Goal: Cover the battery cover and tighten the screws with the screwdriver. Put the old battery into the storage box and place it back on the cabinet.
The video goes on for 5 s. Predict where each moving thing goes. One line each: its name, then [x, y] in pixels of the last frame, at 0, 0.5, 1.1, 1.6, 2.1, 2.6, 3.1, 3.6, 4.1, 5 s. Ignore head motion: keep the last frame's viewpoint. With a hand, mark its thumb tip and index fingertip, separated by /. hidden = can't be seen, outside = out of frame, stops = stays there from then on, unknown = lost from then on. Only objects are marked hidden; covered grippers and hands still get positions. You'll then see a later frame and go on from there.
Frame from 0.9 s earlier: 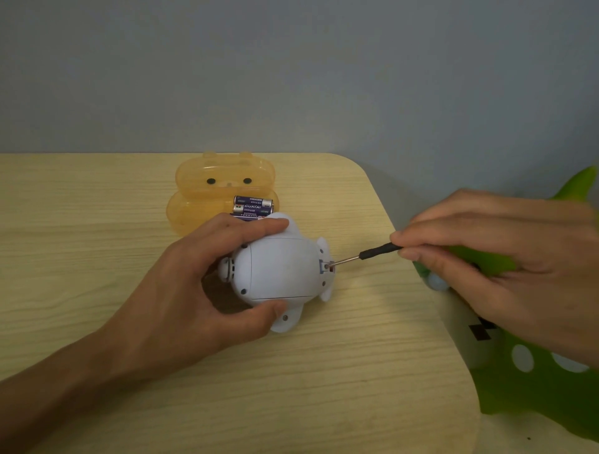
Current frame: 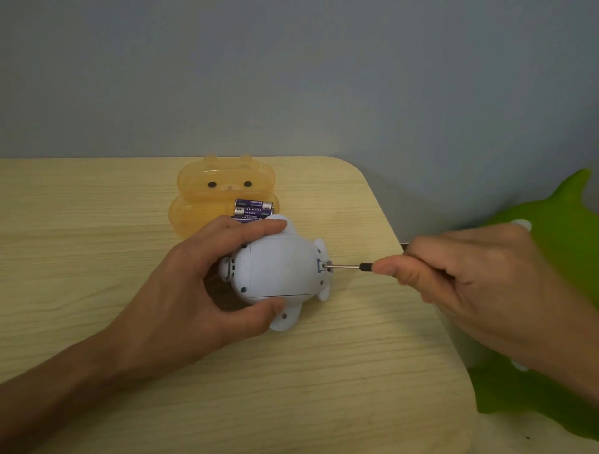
white toy airplane: [278, 270] [279, 271] [280, 271] [304, 290] [309, 297] stops
small black-handled screwdriver: [366, 267] [366, 258] [367, 258] [367, 215] [338, 246] [338, 245] [338, 245] [338, 245] [338, 245] [334, 120]
translucent yellow bear-face storage box: [225, 200] [225, 200] [225, 200] [225, 200] [225, 200] [225, 200] [236, 191] [241, 203] [243, 206] [219, 121]
left hand: [278, 306]/[285, 224] [279, 309]/[286, 225] [279, 310]/[286, 228] [300, 329]/[305, 246] [294, 331]/[298, 246] [180, 151]/[184, 157] [190, 175]/[194, 145] [234, 202]/[233, 171] [246, 224]/[242, 182] [223, 168]/[210, 121]
right hand: [381, 265]/[417, 283] [394, 252]/[392, 263] [383, 249]/[388, 260] [378, 205]/[383, 234] [346, 247]/[345, 239] [278, 188]/[288, 173] [278, 154]/[279, 151] [281, 208]/[278, 172] [292, 234]/[285, 179] [343, 130]/[343, 124]

